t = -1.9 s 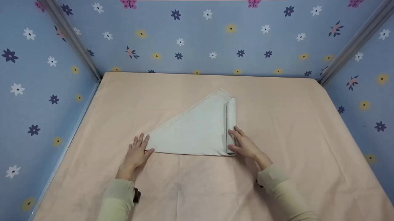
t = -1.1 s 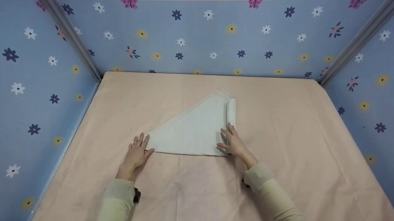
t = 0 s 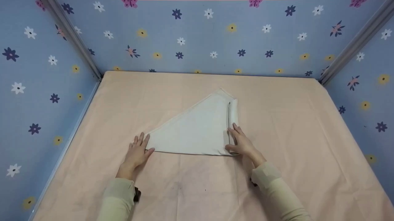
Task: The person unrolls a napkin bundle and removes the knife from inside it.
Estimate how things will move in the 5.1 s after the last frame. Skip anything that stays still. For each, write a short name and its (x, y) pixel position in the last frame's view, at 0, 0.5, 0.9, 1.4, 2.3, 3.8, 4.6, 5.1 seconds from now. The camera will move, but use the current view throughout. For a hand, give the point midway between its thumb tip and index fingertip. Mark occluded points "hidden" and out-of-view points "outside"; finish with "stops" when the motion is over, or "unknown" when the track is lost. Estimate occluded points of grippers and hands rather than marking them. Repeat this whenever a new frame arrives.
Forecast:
dark table knife: hidden (232, 105) (234, 106) (234, 106) (234, 106) (235, 106) (238, 106) (241, 107)
right hand: (222, 134) (228, 134) (231, 135) (235, 135) (227, 133) (229, 134) (234, 134) (237, 135)

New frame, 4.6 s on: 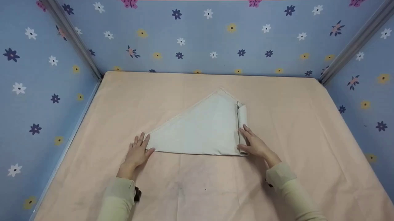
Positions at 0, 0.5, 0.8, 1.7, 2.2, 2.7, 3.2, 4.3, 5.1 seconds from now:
dark table knife: (238, 106) (241, 107) (241, 108) (242, 109) (242, 108) (242, 109) (243, 109) (246, 110) (249, 112)
right hand: (234, 134) (237, 134) (240, 135) (240, 134) (235, 133) (235, 134) (237, 134) (245, 135) (250, 135)

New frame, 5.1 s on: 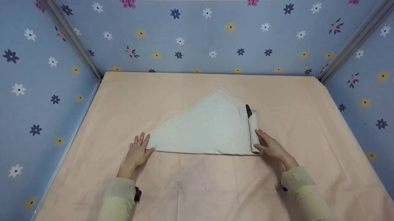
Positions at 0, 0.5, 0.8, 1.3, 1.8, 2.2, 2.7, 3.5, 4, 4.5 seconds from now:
dark table knife: (249, 111) (249, 111) (249, 111) (249, 111) (249, 112) (249, 112) hidden hidden (252, 113) (256, 115)
right hand: (250, 134) (247, 134) (243, 133) (240, 134) (243, 135) (244, 136) unknown

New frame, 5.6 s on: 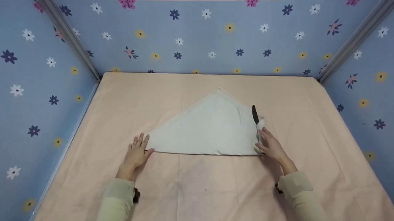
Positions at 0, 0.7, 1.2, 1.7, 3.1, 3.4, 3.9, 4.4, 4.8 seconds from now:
right hand: (253, 134) (251, 136) (253, 136) (257, 136) (267, 136) (267, 137) (262, 135) (258, 135) (259, 136)

